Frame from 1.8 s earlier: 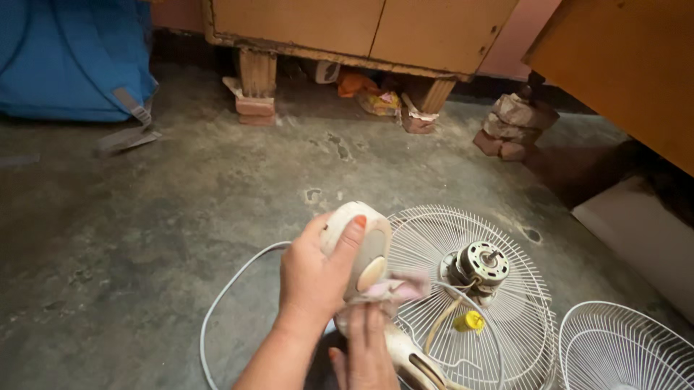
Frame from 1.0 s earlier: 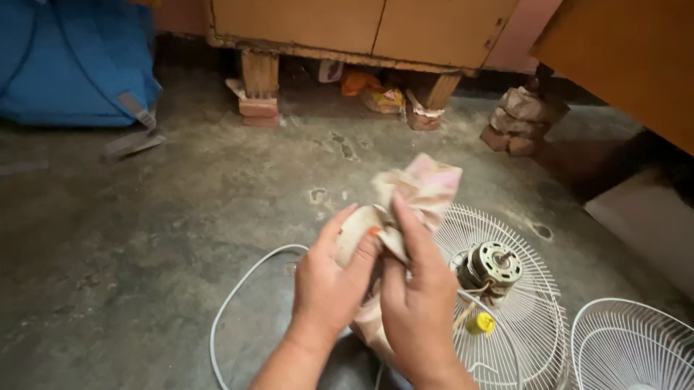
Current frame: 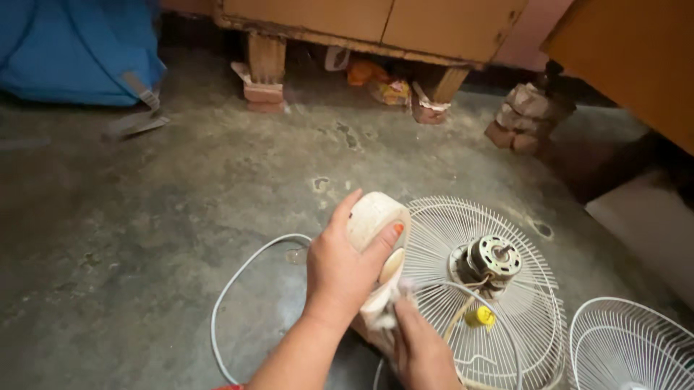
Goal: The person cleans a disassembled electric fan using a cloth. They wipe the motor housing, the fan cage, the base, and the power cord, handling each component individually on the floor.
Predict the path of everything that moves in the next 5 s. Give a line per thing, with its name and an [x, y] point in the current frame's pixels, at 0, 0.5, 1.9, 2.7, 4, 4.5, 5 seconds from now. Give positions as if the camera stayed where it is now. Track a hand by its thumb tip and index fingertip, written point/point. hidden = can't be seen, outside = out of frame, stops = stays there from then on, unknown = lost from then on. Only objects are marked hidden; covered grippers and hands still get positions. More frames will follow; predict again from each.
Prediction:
white and pink cloth: [384, 305] [371, 306] [392, 199] [386, 193] [403, 255] [360, 200] [380, 202]
cream plastic fan base: [382, 255] [383, 258] [383, 324] [378, 328] [374, 279] [388, 314] [376, 319]
left hand: [401, 227]/[359, 189] [382, 216]/[356, 193] [355, 205]/[373, 181] [375, 207]/[395, 195] [383, 215]/[363, 196] [381, 217]/[384, 208] [385, 217]/[382, 203]
right hand: [392, 323]/[401, 293] [380, 313]/[385, 279] [371, 234]/[370, 206] [391, 234]/[395, 203] [382, 294]/[392, 275] [393, 223]/[385, 204] [390, 240]/[391, 198]

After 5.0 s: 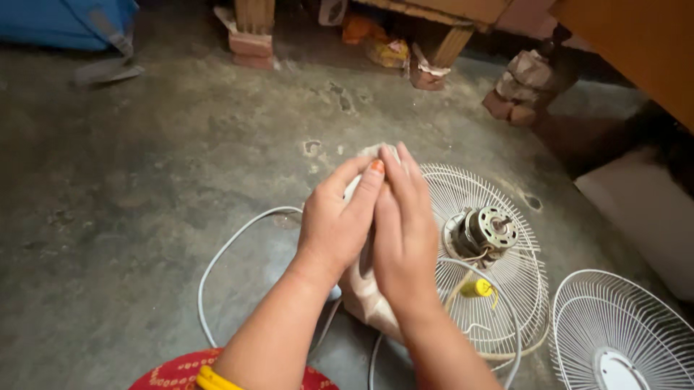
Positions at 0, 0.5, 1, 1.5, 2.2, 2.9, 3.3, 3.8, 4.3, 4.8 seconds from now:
white and pink cloth: [377, 153] [410, 179] [398, 146] [404, 168] [351, 176] [395, 159] [377, 284] [387, 282] [401, 246] hidden
cream plastic fan base: [365, 276] [373, 263] [374, 275] [375, 271] [346, 284] [377, 268] [385, 238] [382, 244] [367, 262] [376, 258]
left hand: [382, 169]/[379, 156] [395, 183]/[380, 160] [366, 162]/[372, 149] [405, 178]/[397, 162] [316, 139]/[385, 175] [384, 165]/[384, 149] [398, 177]/[371, 149] [400, 189]/[363, 153] [386, 177]/[358, 148] [387, 172]/[352, 139]
right hand: [385, 193]/[389, 148] [416, 209]/[410, 185] [399, 189]/[416, 182] [411, 212]/[420, 196] [345, 222]/[337, 190] [398, 196]/[407, 156] [400, 258]/[413, 236] [396, 257]/[410, 233] [394, 282]/[397, 253] [316, 325]/[308, 296]

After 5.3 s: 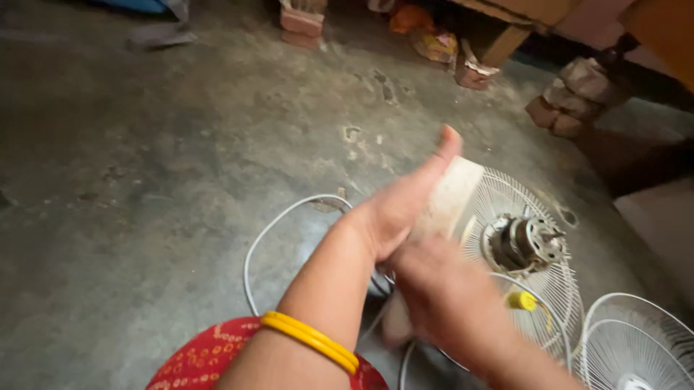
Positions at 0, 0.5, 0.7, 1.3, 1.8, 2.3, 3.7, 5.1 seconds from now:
white and pink cloth: hidden hidden [434, 197] [475, 312] [478, 233] [516, 302] [474, 370] [433, 200]
cream plastic fan base: [447, 217] [429, 290] [442, 288] [481, 262] [491, 284] [496, 262] [435, 271] [342, 228]
grey power cord: [266, 230] [266, 230] [266, 230] [266, 230] [334, 240] [359, 251] [329, 200] [390, 176]
thin cream fan cage ring: [566, 373] [566, 373] [566, 373] [566, 373] [566, 373] [566, 373] [566, 373] [541, 196]
left hand: [455, 141]/[459, 153] [407, 167]/[426, 184] [460, 198]/[441, 206] [454, 283]/[451, 277] [480, 254]/[485, 250] [502, 289]/[473, 267] [412, 244]/[409, 265] [386, 207]/[382, 188]
right hand: [411, 289]/[395, 275] [414, 211]/[413, 186] [435, 216]/[416, 172] [452, 212]/[450, 191] [504, 261]/[493, 234] [541, 325]/[531, 301] [469, 352]/[466, 339] [436, 185]/[420, 206]

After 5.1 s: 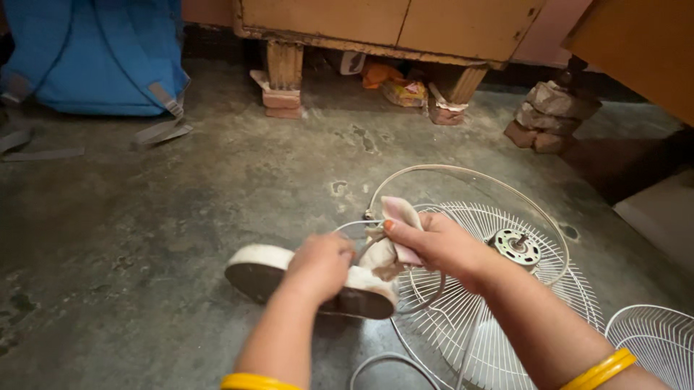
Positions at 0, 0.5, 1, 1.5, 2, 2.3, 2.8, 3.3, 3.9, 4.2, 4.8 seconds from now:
white and pink cloth: [390, 241] [413, 229] [383, 215] [426, 298] [372, 233] [468, 275] [417, 208] [428, 226] [412, 145] [433, 229] [480, 158]
cream plastic fan base: [309, 282] [313, 296] [305, 283] [292, 294] [304, 311] [317, 334] [317, 334] [317, 334] [296, 332] [296, 336] [307, 319]
grey power cord: [356, 223] [338, 225] [398, 281] [400, 286] [437, 310] [375, 223] [372, 167] [317, 176] [318, 133] [328, 199] [371, 164]
thin cream fan cage ring: [468, 225] [464, 226] [467, 233] [452, 235] [458, 240] [458, 240] [458, 240] [458, 240] [458, 240] [450, 228] [447, 221]
left hand: [353, 253]/[348, 235] [374, 304]/[363, 275] [349, 291]/[353, 280] [323, 301]/[328, 280] [362, 248]/[374, 222] [292, 212]/[299, 208] [322, 177]/[327, 172] [207, 174]/[222, 179] [398, 260]/[364, 203] [393, 301]/[347, 257] [404, 301]/[362, 240]
right hand: [388, 227]/[382, 247] [419, 214]/[411, 229] [409, 234]/[406, 240] [423, 292]/[432, 311] [369, 224]/[376, 236] [464, 247]/[456, 274] [431, 201]/[418, 223] [417, 199]/[415, 232] [438, 121]/[420, 138] [416, 247]/[430, 240] [468, 175]/[469, 173]

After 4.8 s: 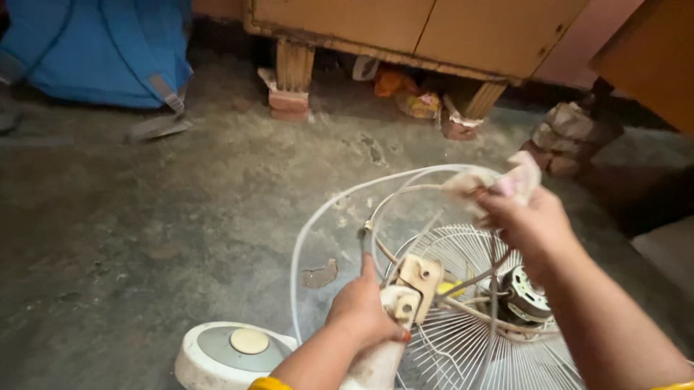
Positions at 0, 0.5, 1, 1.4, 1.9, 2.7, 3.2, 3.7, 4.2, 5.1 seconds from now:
white and pink cloth: [501, 184] [605, 280] [607, 291] [656, 229] outside [513, 282] [577, 260] [661, 299] [491, 338] [406, 344]
cream plastic fan base: [298, 352] [289, 338] [299, 349] [297, 351] [299, 349] [299, 349] [377, 366] [305, 352] [301, 355] [291, 359]
grey power cord: [380, 180] [466, 254] [479, 256] [473, 236] [450, 102] [474, 128] [490, 201] [404, 214] [390, 210] [394, 215]
thin cream fan cage ring: [466, 260] [489, 265] [500, 265] [502, 262] [527, 281] [527, 281] [513, 260] [502, 254] [506, 263] [505, 261]
left hand: [407, 337]/[365, 262] [360, 339]/[367, 299] [349, 342]/[358, 304] [351, 344]/[358, 303] [484, 350]/[461, 252] [517, 147]/[539, 155] [496, 337]/[482, 253] [403, 293]/[387, 259] [413, 301]/[395, 267] [410, 303]/[394, 269]
right hand: [487, 203]/[488, 199] [597, 288]/[597, 294] [589, 302]/[584, 302] [642, 245]/[647, 218] outside [499, 289]/[489, 288] [605, 199]/[583, 221] [626, 286]/[614, 302] [489, 336]/[495, 339] [403, 347]/[399, 335]

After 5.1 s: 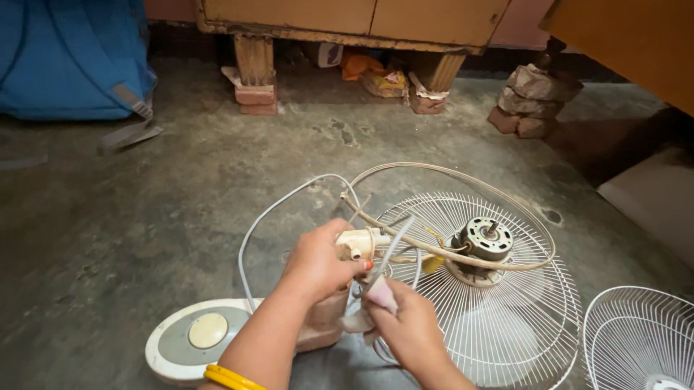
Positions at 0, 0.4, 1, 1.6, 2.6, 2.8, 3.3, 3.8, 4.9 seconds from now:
white and pink cloth: [372, 305] [570, 185] [479, 238] [602, 138] [453, 260] [494, 142] [584, 182] outside [562, 200]
cream plastic fan base: [260, 330] [255, 326] [258, 328] [291, 323] [262, 327] stops
grey power cord: [352, 190] [476, 168] [381, 139] [508, 164] [382, 205] [393, 109] [511, 94] [288, 245] [332, 186]
thin cream fan cage ring: [450, 217] [435, 217] [463, 210] stops
left hand: [367, 266]/[352, 238] [389, 274]/[378, 192] [412, 137]/[447, 179] [420, 273]/[423, 246] [364, 180]/[416, 188] [388, 171]/[422, 174] [494, 247]/[487, 226] [657, 215]/[654, 130] [567, 254]/[572, 232]
right hand: [369, 308]/[366, 299] [597, 102]/[577, 127] [450, 303]/[443, 257] [583, 141]/[571, 147] [443, 285]/[436, 257] [505, 162]/[490, 167] [595, 203]/[592, 205] outside/[612, 269] [605, 184]/[563, 172]

